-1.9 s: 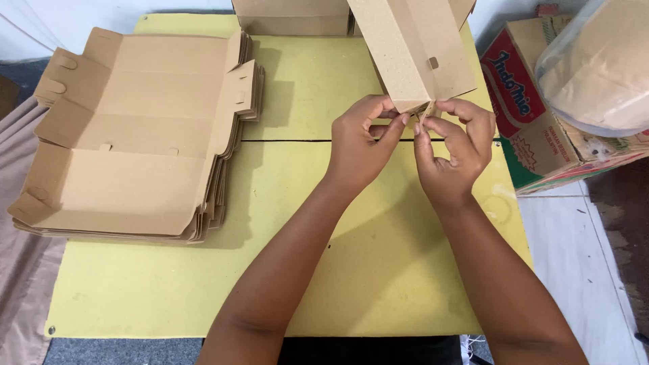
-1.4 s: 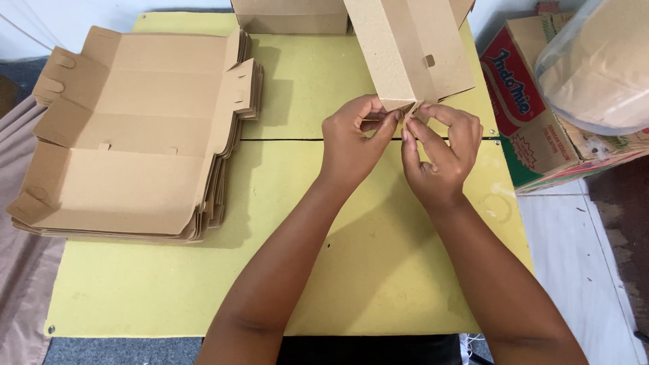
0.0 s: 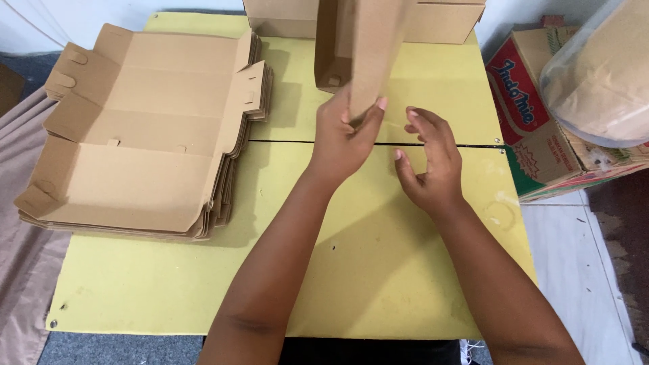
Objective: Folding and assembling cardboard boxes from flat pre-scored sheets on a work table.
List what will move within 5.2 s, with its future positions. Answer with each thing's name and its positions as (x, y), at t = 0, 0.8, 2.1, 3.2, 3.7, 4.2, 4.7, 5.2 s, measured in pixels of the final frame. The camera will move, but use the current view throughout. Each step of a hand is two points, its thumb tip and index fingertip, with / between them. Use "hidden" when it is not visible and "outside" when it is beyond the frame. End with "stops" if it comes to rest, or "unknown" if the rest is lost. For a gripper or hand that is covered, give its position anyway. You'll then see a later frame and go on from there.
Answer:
brown cardboard box with hinged lid: (360, 46) (365, 75) (361, 78) (364, 71) (364, 70) (368, 74) (387, 76) (415, 88)
left hand: (377, 106)/(380, 91) (415, 155)/(399, 143) (389, 148)/(385, 151) (384, 145)/(383, 146) (387, 146)/(382, 145) (398, 158)/(391, 152) (385, 156)/(384, 151) (347, 113)/(332, 118)
right hand: (401, 147)/(409, 114) (426, 130)/(421, 123) (422, 135)/(416, 143) (407, 138)/(408, 148) (397, 142)/(396, 138) (401, 143)/(401, 143) (444, 132)/(442, 95) (394, 138)/(399, 144)

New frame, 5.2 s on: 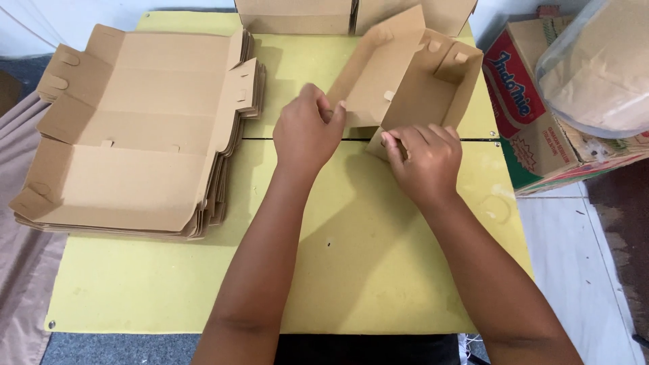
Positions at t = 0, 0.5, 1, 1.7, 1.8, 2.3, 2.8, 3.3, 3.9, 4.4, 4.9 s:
brown cardboard box with hinged lid: (406, 81) (400, 89) (378, 89) (393, 109) (393, 107) (394, 119) (394, 121) (379, 107) (382, 107) (377, 107) (381, 97)
left hand: (338, 108)/(323, 114) (333, 123)/(328, 136) (294, 89)/(294, 102) (298, 101)/(306, 94) (300, 100)/(306, 91) (305, 106)/(309, 91) (291, 78)/(307, 99) (324, 112)/(300, 80) (310, 91)/(306, 81) (313, 107)/(306, 83) (314, 125)/(300, 64)
right hand: (386, 133)/(391, 138) (373, 148)/(361, 145) (488, 96)/(494, 94) (479, 100)/(471, 102) (478, 101)/(471, 104) (468, 112)/(464, 113) (489, 100)/(464, 94) (463, 106)/(458, 86) (465, 103)/(456, 79) (449, 131)/(444, 105) (441, 128)/(474, 76)

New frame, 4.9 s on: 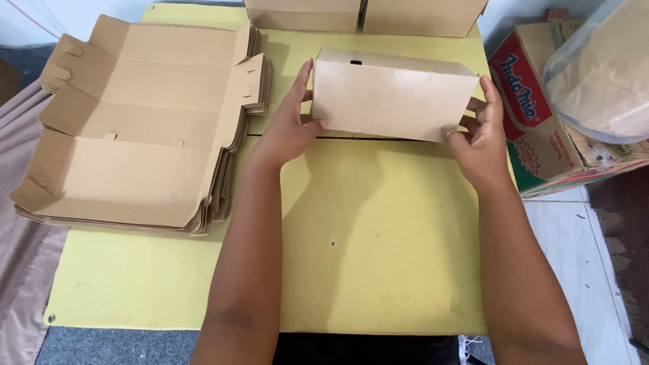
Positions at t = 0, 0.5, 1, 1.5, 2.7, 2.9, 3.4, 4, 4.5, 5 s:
brown cardboard box with hinged lid: (391, 96) (389, 102) (395, 88) (398, 79) (387, 116) (393, 120) (388, 117) (389, 116) (385, 119) (377, 130)
left hand: (323, 122)/(310, 60) (335, 125)/(324, 75) (349, 112)/(338, 96) (347, 112)/(345, 91) (343, 135)/(308, 57) (343, 138)/(308, 57) (312, 72)/(290, 103) (347, 108)/(345, 93) (340, 107)/(338, 108) (340, 116)/(342, 109)
right hand: (450, 130)/(485, 77) (439, 138)/(460, 88) (443, 130)/(467, 93) (444, 128)/(465, 95) (435, 136)/(458, 97) (454, 125)/(470, 100) (473, 107)/(495, 84) (459, 110)/(463, 99) (457, 109)/(468, 95) (440, 112)/(445, 93)

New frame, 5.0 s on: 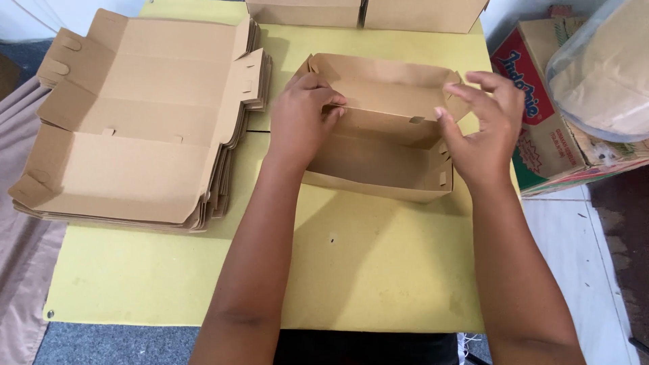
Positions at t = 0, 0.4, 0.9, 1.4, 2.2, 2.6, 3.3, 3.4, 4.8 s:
brown cardboard box with hinged lid: (377, 126) (377, 136) (376, 136) (376, 139) (377, 132) (377, 127) (391, 120) (391, 118) (389, 106)
left hand: (339, 112)/(341, 105) (340, 110)/(342, 105) (340, 110)/(341, 105) (339, 112)/(340, 108) (342, 102)/(344, 91) (312, 81)/(289, 68) (293, 100)/(310, 77) (299, 105)/(308, 79) (347, 120)/(330, 76)
right hand: (441, 107)/(446, 89) (425, 112)/(422, 115) (419, 122)/(420, 117) (418, 125)/(417, 120) (452, 101)/(448, 93) (472, 105)/(467, 89) (466, 114)/(469, 101) (464, 106)/(469, 99) (445, 124)/(475, 77)

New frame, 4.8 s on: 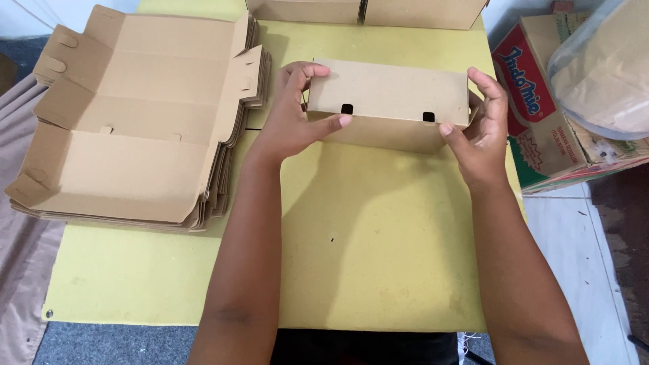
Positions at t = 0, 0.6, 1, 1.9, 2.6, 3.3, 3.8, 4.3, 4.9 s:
brown cardboard box with hinged lid: (388, 104) (387, 106) (386, 106) (383, 98) (373, 83) (370, 78) (371, 77) (370, 46) outside
left hand: (347, 119)/(329, 74) (344, 107)/(329, 73) (344, 107)/(331, 74) (341, 114)/(309, 38) (313, 66)/(281, 56) (345, 102)/(312, 66) (334, 89)/(312, 63) (309, 69)/(288, 44) outside
right hand: (445, 122)/(475, 75) (437, 115)/(467, 77) (430, 117)/(461, 77) (440, 116)/(481, 67) (452, 101)/(468, 58) (437, 109)/(441, 83) (437, 110)/(440, 78) (433, 99)/(451, 54) outside

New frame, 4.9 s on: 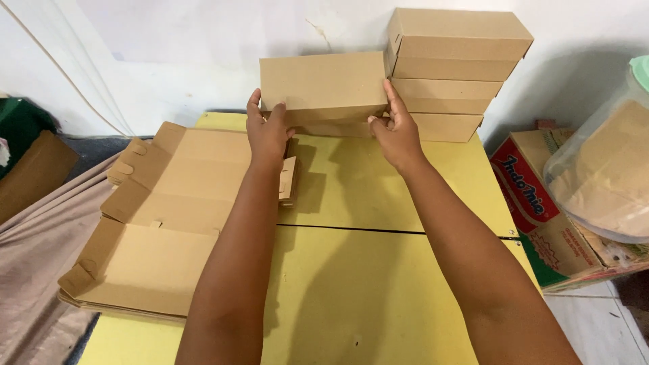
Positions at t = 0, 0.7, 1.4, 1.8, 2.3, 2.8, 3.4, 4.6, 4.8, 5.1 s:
flat pre-scored cardboard sheet: (191, 211) (191, 211) (191, 211) (191, 211) (191, 211) (191, 211) (189, 210) (188, 193) (189, 207) (188, 205)
left hand: (282, 104)/(258, 93) (302, 99)/(273, 82) (307, 107)/(279, 90) (304, 179)/(281, 157) (272, 236)/(262, 205) (258, 220)/(258, 205) (231, 210)/(241, 226) (199, 203)/(216, 224) (221, 207)/(233, 226) (211, 206)/(224, 227)
right hand: (375, 121)/(390, 84) (360, 122)/(367, 94) (352, 138)/(357, 111) (322, 210)/(316, 186) (298, 237)/(285, 207) (290, 243)/(282, 214) (286, 250)/(259, 231) (281, 256)/(262, 239) stops

